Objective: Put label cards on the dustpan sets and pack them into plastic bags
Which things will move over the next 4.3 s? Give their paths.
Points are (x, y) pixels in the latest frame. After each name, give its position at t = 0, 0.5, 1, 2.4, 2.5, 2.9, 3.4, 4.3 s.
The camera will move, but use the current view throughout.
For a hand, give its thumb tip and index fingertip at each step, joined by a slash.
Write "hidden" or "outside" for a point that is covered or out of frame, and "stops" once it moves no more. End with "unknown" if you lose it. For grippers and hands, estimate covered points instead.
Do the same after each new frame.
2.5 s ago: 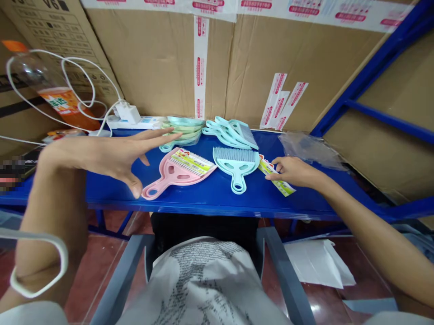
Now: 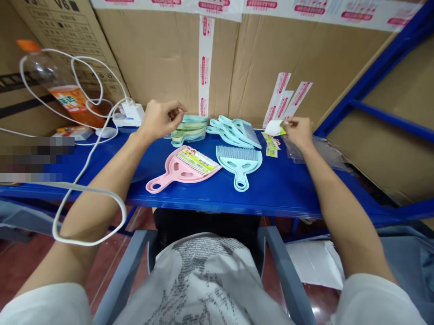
yellow-green label card: (275, 128) (238, 150) (240, 153) stops
left hand: (186, 114)/(185, 114) (181, 111)/(182, 111) (180, 113)/(182, 113) (190, 119)/(177, 127) (190, 122)/(175, 128) (191, 124)/(176, 130) (190, 125)/(176, 131) (202, 115)/(202, 106)
right hand: (280, 125)/(278, 124) (241, 151)/(241, 151) (244, 148)/(247, 152) unknown

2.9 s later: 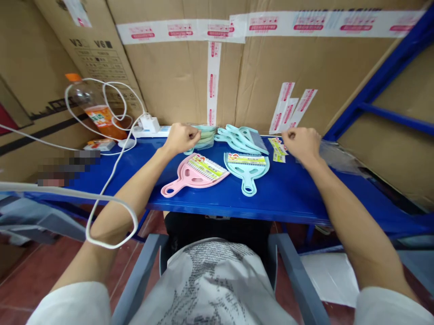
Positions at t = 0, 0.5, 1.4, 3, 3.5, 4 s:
clear plastic bag: hidden hidden (260, 92) (205, 118) (191, 117) (202, 130)
left hand: (199, 134)/(186, 140) (198, 134)/(185, 141) (209, 126)/(209, 118) (192, 115)/(183, 115) (200, 137)/(202, 134) (212, 145)/(215, 147)

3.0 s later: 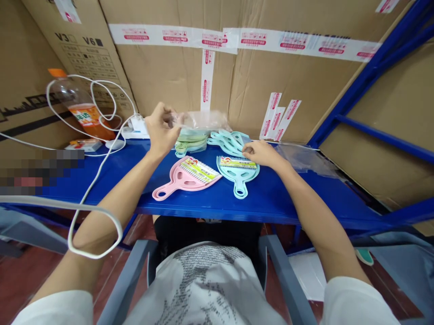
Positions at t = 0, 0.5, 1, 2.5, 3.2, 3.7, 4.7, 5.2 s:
light blue dustpan and brush set: (239, 172) (238, 172) (240, 175) (243, 188) (248, 196) (249, 198) (246, 187) (257, 195)
yellow-green label card: (238, 163) (237, 163) (242, 168) (253, 184) (263, 198) (263, 197) (260, 183) (271, 191)
clear plastic bag: (200, 122) (186, 120) (196, 133) (202, 130) (202, 129) (204, 133) (221, 153) (222, 153)
left hand: (187, 118)/(178, 118) (194, 140)/(196, 137) (206, 148)/(209, 150) (198, 141)/(208, 144) (197, 141)/(207, 145) (197, 141)/(208, 144) (215, 156)/(221, 156) (216, 159)/(225, 157)
right hand: (245, 155)/(242, 155) (239, 161)/(237, 163) (239, 165)/(246, 168) (272, 205)/(276, 200) (278, 219)/(281, 226) (281, 203)/(274, 200) (256, 185)/(249, 179) (265, 195)/(258, 190)

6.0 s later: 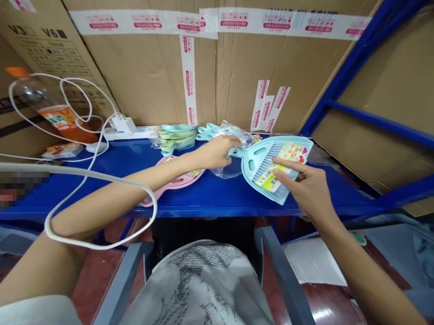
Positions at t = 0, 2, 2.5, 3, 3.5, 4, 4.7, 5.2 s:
light blue dustpan and brush set: (270, 164) (202, 117) (196, 115) (202, 114) (210, 130) (217, 146) (219, 146) (218, 142)
yellow-green label card: (283, 166) (219, 119) (210, 113) (214, 113) (221, 131) (229, 150) (232, 147) (231, 145)
clear plastic bag: (232, 150) hidden (187, 120) (184, 117) (223, 144) (223, 148) (226, 147) (225, 144)
right hand: (270, 171)/(271, 160) (213, 125)/(211, 112) (202, 111)/(199, 103) (217, 99)/(219, 104) (244, 126)/(247, 136) (238, 118)/(230, 121) (230, 120)/(227, 122) (241, 118)/(241, 119)

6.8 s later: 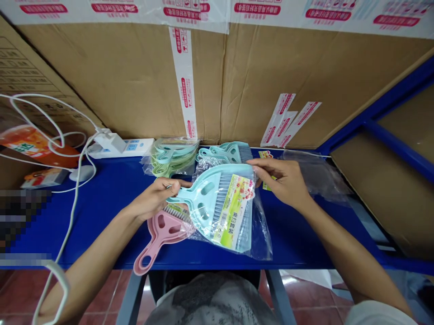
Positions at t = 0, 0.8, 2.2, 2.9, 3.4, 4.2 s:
clear plastic bag: (229, 209) (234, 199) (236, 207) (233, 205) (233, 206) (233, 212)
left hand: (185, 185)/(177, 198) (185, 184)/(189, 190) (196, 201)/(194, 211) (196, 200)/(194, 210) (195, 200)/(192, 208) (201, 207)/(196, 213)
right hand: (253, 169)/(249, 166) (258, 170)/(258, 177) (256, 181)/(254, 169) (254, 182)/(263, 163) (251, 193)/(253, 188) (254, 187)/(256, 185)

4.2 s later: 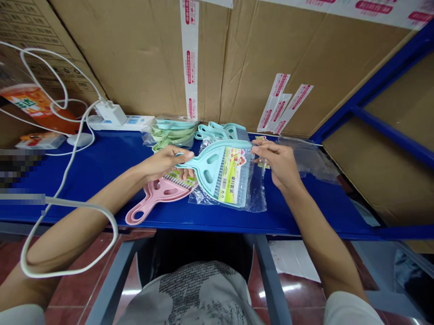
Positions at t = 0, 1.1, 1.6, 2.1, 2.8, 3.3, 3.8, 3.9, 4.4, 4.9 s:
light blue dustpan and brush set: (220, 172) (211, 135) (170, 115) (177, 120) (176, 122) (171, 119) stops
pink dustpan set with label: (165, 190) (165, 190) (165, 190) (165, 190) (164, 183) (199, 189) (212, 178) (209, 177) (209, 181) (210, 182)
yellow-green label card: (232, 175) (227, 134) hidden hidden hidden hidden hidden hidden hidden hidden
clear plastic bag: (229, 175) (221, 139) (176, 114) (179, 118) (178, 120) (173, 118) stops
left hand: (199, 159)/(193, 173) (172, 139)/(182, 148) (141, 106)/(157, 110) (164, 114)/(166, 117) (166, 117)/(165, 119) (153, 123)/(159, 129) (189, 197)/(213, 167) (186, 193)/(210, 166) (176, 182)/(202, 165) (185, 184)/(202, 164)
right hand: (250, 148)/(252, 150) (228, 124)/(244, 109) (179, 100)/(176, 104) (156, 96)/(168, 102) (189, 203)/(172, 183) (224, 204)/(205, 192) (229, 199)/(214, 180) (225, 201)/(214, 178) (297, 148)/(311, 136) (284, 168)/(296, 145)

